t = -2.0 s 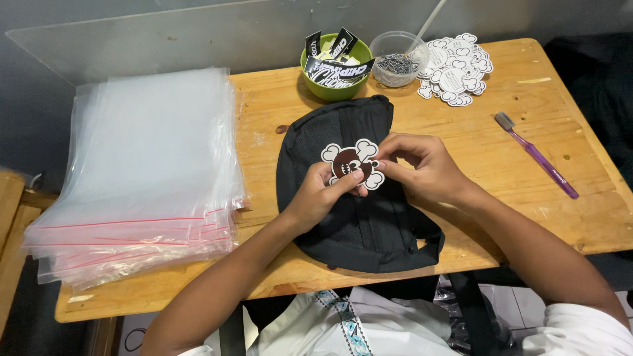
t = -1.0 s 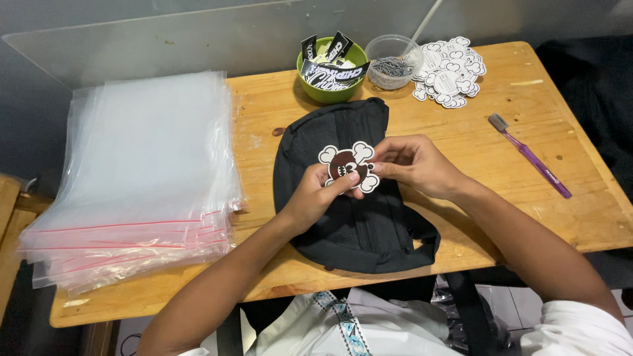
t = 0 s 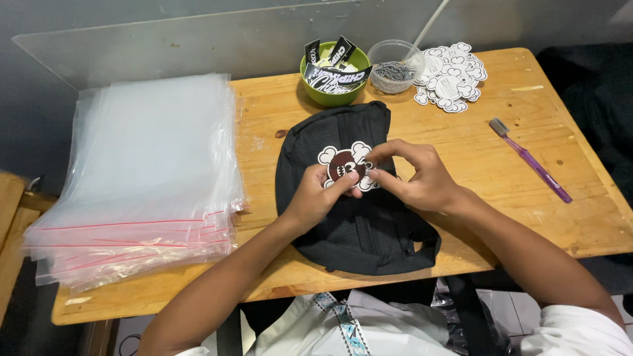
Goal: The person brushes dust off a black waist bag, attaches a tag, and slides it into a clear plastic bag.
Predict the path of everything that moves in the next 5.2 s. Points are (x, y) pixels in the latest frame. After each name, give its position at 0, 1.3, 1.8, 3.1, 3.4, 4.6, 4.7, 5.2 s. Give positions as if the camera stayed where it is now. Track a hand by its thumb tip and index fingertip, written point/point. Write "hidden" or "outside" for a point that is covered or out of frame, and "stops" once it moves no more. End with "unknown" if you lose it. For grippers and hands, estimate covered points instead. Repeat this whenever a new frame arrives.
black waist bag: (341, 206) (341, 206) (341, 206) (341, 206) (341, 206) (359, 180) (356, 180) (353, 179)
skull and crossbones tag: (346, 166) (371, 224) (383, 227) (388, 221) (386, 222) (348, 212) stops
silver ball chain: (368, 166) (410, 226) (405, 218) (418, 213) (414, 214) hidden hidden hidden
left hand: (357, 174)/(359, 179) (370, 227)/(350, 245) (398, 224)/(397, 219) (413, 214)/(415, 215) (411, 215)/(419, 214) (406, 228)/(412, 228) stops
right hand: (372, 173)/(369, 159) (433, 218)/(433, 216) (418, 219)/(415, 213) (422, 246)/(415, 230) (414, 250)/(413, 243) (424, 234)/(416, 230) (419, 237)/(416, 230) (421, 229)/(418, 225)

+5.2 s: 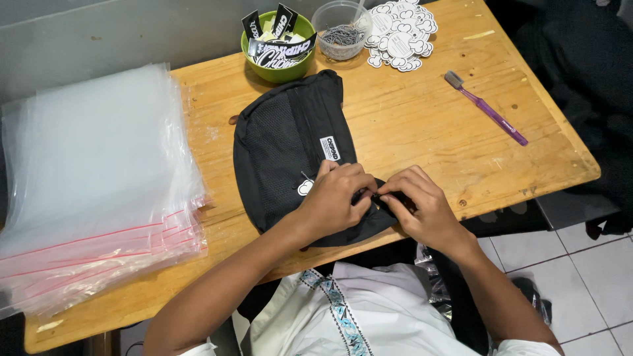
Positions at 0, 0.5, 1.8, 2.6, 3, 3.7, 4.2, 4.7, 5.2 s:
skull and crossbones tag: (307, 188) (306, 188) (306, 190) (344, 201) (346, 200) (347, 203) (349, 208) (352, 213) (352, 215)
silver ball chain: hidden hidden (377, 201) (368, 194) (367, 192) (376, 192) (374, 190) (368, 189) (364, 189)
left hand: (367, 198)/(372, 196) (371, 194)/(372, 195) (373, 190)/(378, 188) (333, 195)/(340, 180) (344, 209)/(339, 196) (367, 197)/(360, 192) (363, 191)/(371, 191) (364, 190)/(364, 188) (362, 189)/(363, 188)
right hand: (382, 194)/(378, 191) (381, 195)/(377, 192) (381, 202)/(384, 202) (356, 206)/(356, 177) (354, 210)/(356, 171) (379, 182)/(372, 176) (380, 178)/(377, 175) (371, 182)/(368, 180) (363, 192)/(362, 188)

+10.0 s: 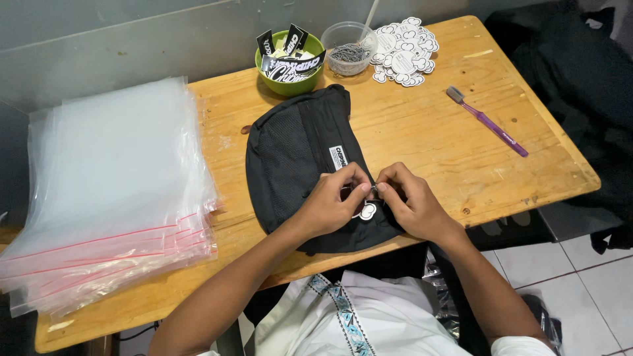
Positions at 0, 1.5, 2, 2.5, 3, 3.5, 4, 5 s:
black waist bag: (305, 163) (298, 175) (324, 180) (451, 173) (541, 144) (522, 137) stops
skull and crossbones tag: (363, 210) (305, 217) (301, 220) (390, 149) (498, 99) (485, 101) stops
silver ball chain: (374, 193) (342, 221) (328, 245) (372, 175) (471, 99) (453, 98) stops
clear zip plastic bag: (115, 170) (115, 170) (115, 170) (115, 170) (115, 170) (115, 170) (129, 170) (278, 173)
left hand: (369, 183)/(370, 186) (341, 264)/(333, 249) (292, 278)/(291, 248) (360, 145)/(362, 136) (467, 90)/(465, 60) (188, 210)/(190, 194) (145, 215)/(150, 210) (216, 217)/(202, 191)
right hand: (380, 185)/(379, 186) (340, 135)/(343, 122) (366, 127)/(376, 115) (528, 204)/(534, 203) (574, 198)/(574, 220) (365, 216)/(371, 183) (241, 241)/(230, 219) (341, 301)/(354, 296)

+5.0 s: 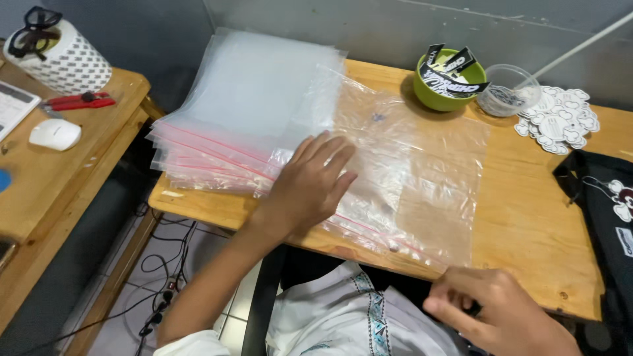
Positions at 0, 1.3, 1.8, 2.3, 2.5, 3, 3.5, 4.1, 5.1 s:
black waist bag: (608, 222) (608, 222) (608, 222) (608, 222) (608, 222) (608, 222) (608, 222) (608, 222) outside
skull and crossbones tag: (625, 200) (625, 200) (625, 200) (625, 200) (625, 200) (625, 200) (625, 200) (625, 200) outside
silver ball chain: (595, 184) (595, 184) (595, 184) (595, 184) (595, 184) (595, 184) (595, 184) (595, 184) (612, 191)
clear zip plastic bag: (391, 168) (455, 190) (461, 182) (465, 184) (465, 184) (470, 193) (463, 191) (477, 197) (486, 192)
left hand: (354, 175)/(353, 149) (417, 271)/(428, 250) (455, 240)/(450, 239) (427, 236)/(431, 231) (424, 234)/(431, 228) (416, 236)/(416, 235) (403, 239)/(405, 224) (489, 261)/(477, 246) outside
right hand: (427, 304)/(434, 306) (452, 255)/(456, 231) (479, 261)/(489, 251) (496, 252)/(501, 251) (483, 250)/(497, 252) (493, 264)/(510, 254) (532, 263)/(548, 257) (603, 294)/(607, 278) outside

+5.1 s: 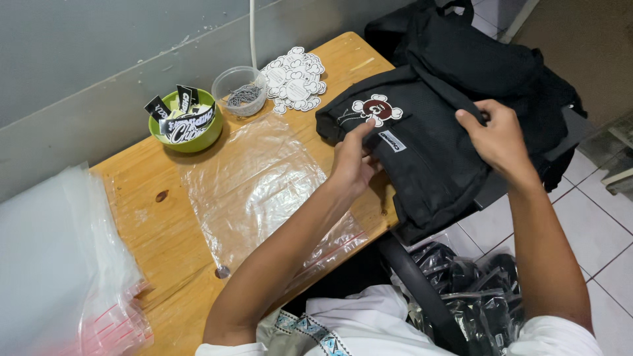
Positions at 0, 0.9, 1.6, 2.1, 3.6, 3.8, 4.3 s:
black waist bag: (420, 148) (274, 233) (267, 235) (388, 262) (314, 280) (291, 262) (285, 260)
skull and crossbones tag: (377, 110) (245, 200) (264, 202) (351, 200) hidden (267, 208) (247, 227)
silver ball chain: (348, 117) (215, 212) (254, 211) (356, 211) hidden hidden hidden
clear zip plastic bag: (267, 198) (267, 198) (267, 198) (262, 205) (244, 189) (243, 184) (256, 193)
left hand: (375, 123)/(375, 126) (238, 222)/(217, 258) (272, 226)/(286, 220) (287, 296)/(277, 289) (303, 242)/(301, 244) (272, 243)/(268, 242) (288, 287)/(262, 268)
right hand: (460, 111)/(463, 111) (315, 214)/(318, 169) (303, 255)/(293, 202) (400, 233)/(386, 204) (311, 235)/(322, 198) (287, 245)/(316, 181) (331, 272)/(331, 217)

